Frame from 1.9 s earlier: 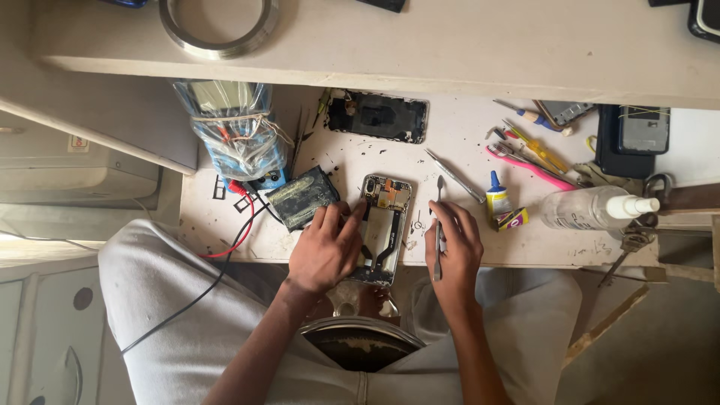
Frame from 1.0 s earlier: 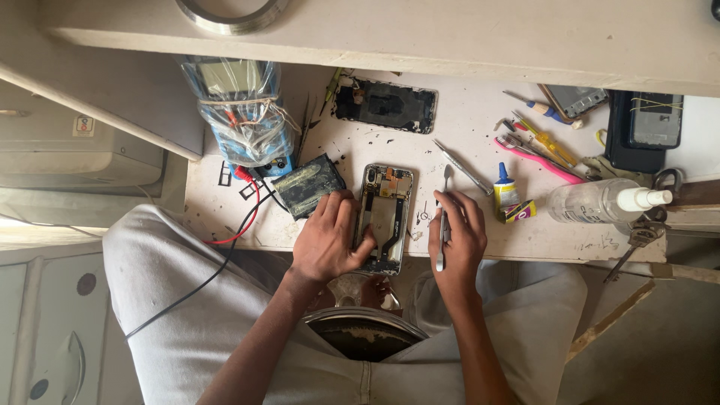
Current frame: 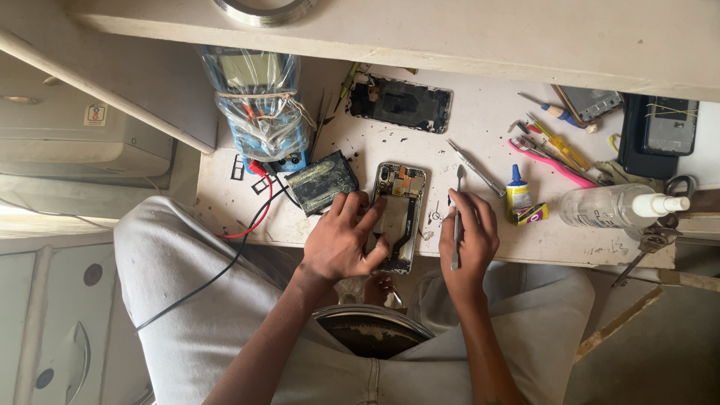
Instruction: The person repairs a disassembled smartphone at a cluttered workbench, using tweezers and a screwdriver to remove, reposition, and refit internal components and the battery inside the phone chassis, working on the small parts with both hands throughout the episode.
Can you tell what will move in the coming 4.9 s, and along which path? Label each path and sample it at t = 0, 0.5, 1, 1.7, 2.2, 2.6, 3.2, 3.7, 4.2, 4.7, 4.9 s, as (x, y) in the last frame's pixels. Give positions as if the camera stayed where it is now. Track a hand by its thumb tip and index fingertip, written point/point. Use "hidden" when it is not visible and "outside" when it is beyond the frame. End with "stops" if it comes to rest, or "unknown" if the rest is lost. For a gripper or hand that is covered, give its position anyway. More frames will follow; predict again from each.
metal pry tool: (458, 218) (460, 218) (496, 238) (437, 228) (438, 247) (442, 249) (440, 264) (440, 261) (456, 244) (454, 217) (448, 248)
open smartphone chassis: (396, 217) (398, 217) (414, 234) (381, 202) (399, 229) (405, 224) (406, 234) stops
left hand: (384, 240)/(381, 198) (389, 239)/(385, 199) (394, 247)/(391, 205) (371, 223)/(372, 180) (389, 249)/(390, 207) (394, 249)/(396, 206) (394, 251)/(395, 210) (395, 253)/(396, 211) (398, 253)/(399, 210) (395, 252)/(393, 211) (402, 255)/(398, 214)
right hand: (454, 214)/(454, 191) (458, 213)/(458, 191) (482, 216)/(487, 199) (411, 203)/(414, 193) (420, 229)/(419, 222) (422, 230)/(422, 219) (417, 239)/(416, 225) (421, 240)/(418, 226) (432, 233)/(427, 221) (430, 215)/(421, 207) (426, 232)/(417, 221)

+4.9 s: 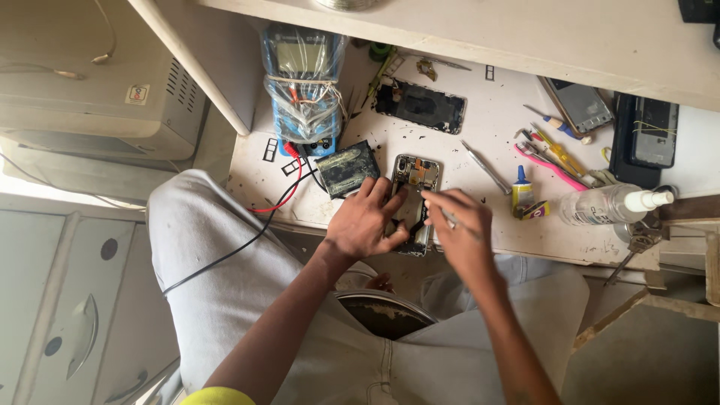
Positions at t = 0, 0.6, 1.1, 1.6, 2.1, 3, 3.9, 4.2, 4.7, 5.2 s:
metal pry tool: (450, 218) (421, 242) (432, 237) (440, 237) (447, 239) (447, 146) (423, 230) (415, 242) (415, 246) (420, 242)
left hand: (404, 228)/(402, 189) (402, 230)/(401, 187) (400, 229)/(398, 189) (400, 236)/(403, 201) (403, 241)/(402, 212) (399, 240)/(396, 212) (396, 238)/(392, 213) (398, 241)/(395, 212) (399, 242)/(396, 209) (396, 237)/(387, 216)
right hand: (429, 204)/(422, 192) (414, 224)/(413, 205) (421, 213)/(422, 199) (416, 216)/(421, 206) (424, 219)/(427, 209) (424, 158)/(421, 167) (406, 212)/(406, 195) (404, 218)/(404, 199) (406, 225)/(408, 204) (412, 213)/(414, 190)

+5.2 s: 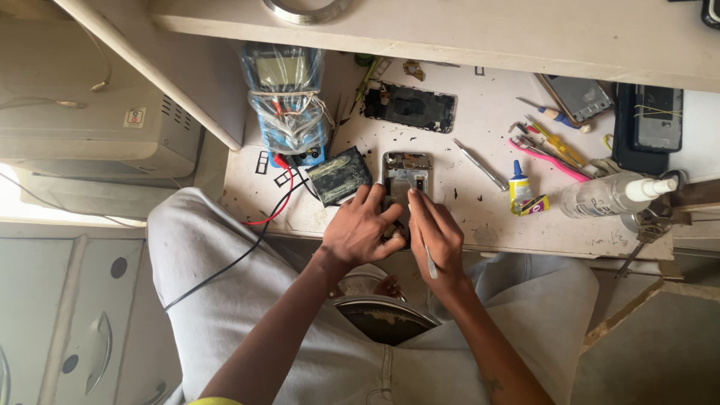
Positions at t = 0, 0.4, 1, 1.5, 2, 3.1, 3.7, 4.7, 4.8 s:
metal pry tool: (424, 240) (431, 226) (430, 171) (425, 155) (455, 144) (500, 240) (504, 241) (499, 247) (498, 249)
phone circuit board: (406, 163) (418, 177) (402, 139) (402, 141) (414, 132) (465, 217) (470, 227) (461, 240) (460, 242)
open smartphone chassis: (406, 200) (404, 200) (405, 202) (406, 203) (407, 205) (403, 194) (407, 203) (409, 217) (408, 217)
left hand: (401, 237)/(391, 215) (400, 236)/(392, 213) (403, 238)/(395, 215) (403, 238)/(396, 220) (404, 239)/(395, 220) (412, 213)/(399, 191) (402, 238)/(404, 212) (403, 238)/(410, 222) (402, 239)/(407, 221)
right hand: (415, 212)/(415, 189) (418, 195)/(416, 171) (412, 155)/(422, 127) (410, 157)/(411, 127) (432, 129)/(436, 126) (474, 209)/(480, 211) (475, 210)/(483, 213) (469, 220)/(476, 223) (467, 221)/(475, 223)

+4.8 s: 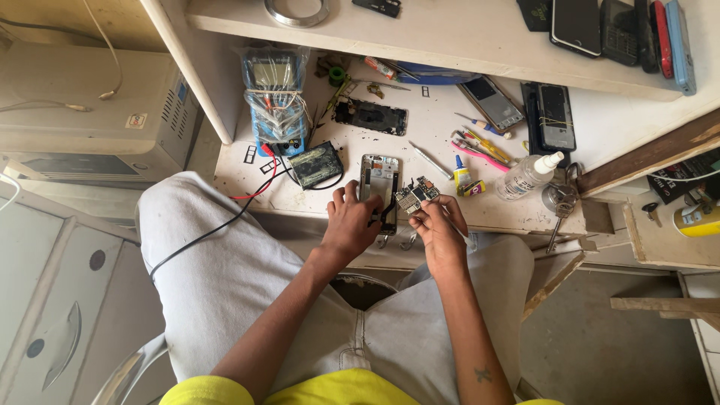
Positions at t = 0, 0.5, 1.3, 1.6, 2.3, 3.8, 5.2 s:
metal pry tool: (452, 224) (448, 232) (442, 227) (440, 224) (446, 230) (446, 240) (449, 217)
phone circuit board: (417, 195) (404, 193) (392, 195) (389, 194) (389, 195) (391, 207) (386, 195)
left hand: (374, 226)/(378, 210) (381, 192)/(383, 189) (376, 192)/(383, 185) (373, 190)/(380, 184) (369, 192)/(376, 183) (370, 206)/(373, 210) (367, 190)/(370, 194)
right hand: (426, 203)/(432, 205) (412, 204)/(417, 201) (413, 199)/(409, 195) (410, 198)/(406, 193) (415, 196)/(407, 193) (418, 207)/(411, 203) (432, 205)/(427, 196)

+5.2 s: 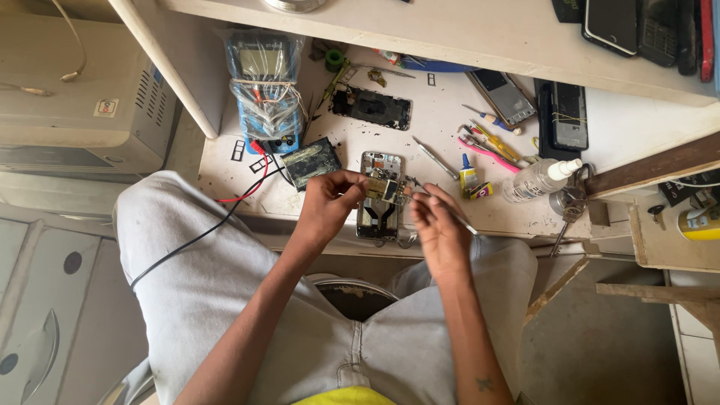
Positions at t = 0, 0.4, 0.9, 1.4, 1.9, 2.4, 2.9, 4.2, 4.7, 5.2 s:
metal pry tool: (452, 214) (434, 198) (427, 175) (427, 166) stops
phone circuit board: (386, 189) (374, 176) (384, 183) (399, 193) (399, 194) (399, 194) (398, 192) (393, 189) stops
left hand: (366, 184)/(368, 186) (355, 174)/(358, 178) (362, 180)/(367, 182) (377, 192)/(383, 195) (379, 196)/(383, 201) (380, 198)/(383, 199) (375, 191)/(372, 193) (370, 186)/(368, 191) stops
right hand: (435, 201)/(429, 190) (424, 203)/(438, 219) (433, 196)/(433, 203) (417, 201)/(415, 197) (416, 200)/(415, 196) (415, 201)/(414, 195) (414, 199)/(416, 196) (419, 197)/(410, 192) stops

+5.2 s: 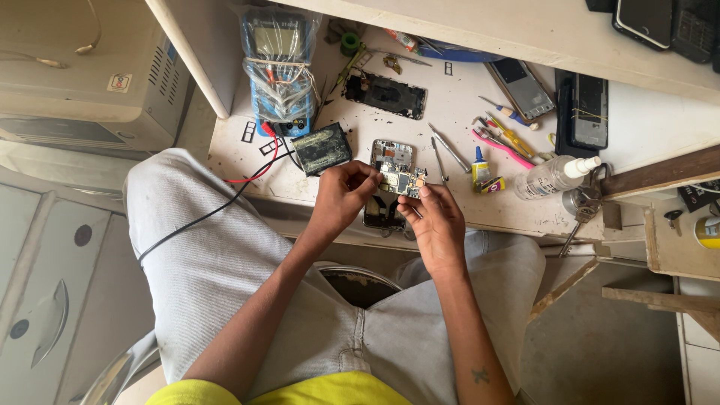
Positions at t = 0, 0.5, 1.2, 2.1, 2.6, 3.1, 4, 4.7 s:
phone circuit board: (401, 180) (399, 178) (387, 179) (398, 187) (400, 187) (398, 188) (397, 193) (430, 174)
left hand: (378, 177)/(376, 181) (377, 175)/(377, 179) (382, 181)/(383, 167) (381, 179)/(386, 184) (387, 182)/(391, 183) (387, 184)/(385, 188) (385, 183)/(388, 187) (390, 223)/(383, 202)
right hand: (428, 191)/(420, 189) (425, 191)/(417, 186) (391, 202)/(394, 193) (412, 193)/(411, 188) (415, 193)/(414, 187) (412, 194)/(409, 187) (420, 189)/(412, 188) (449, 185)/(449, 182)

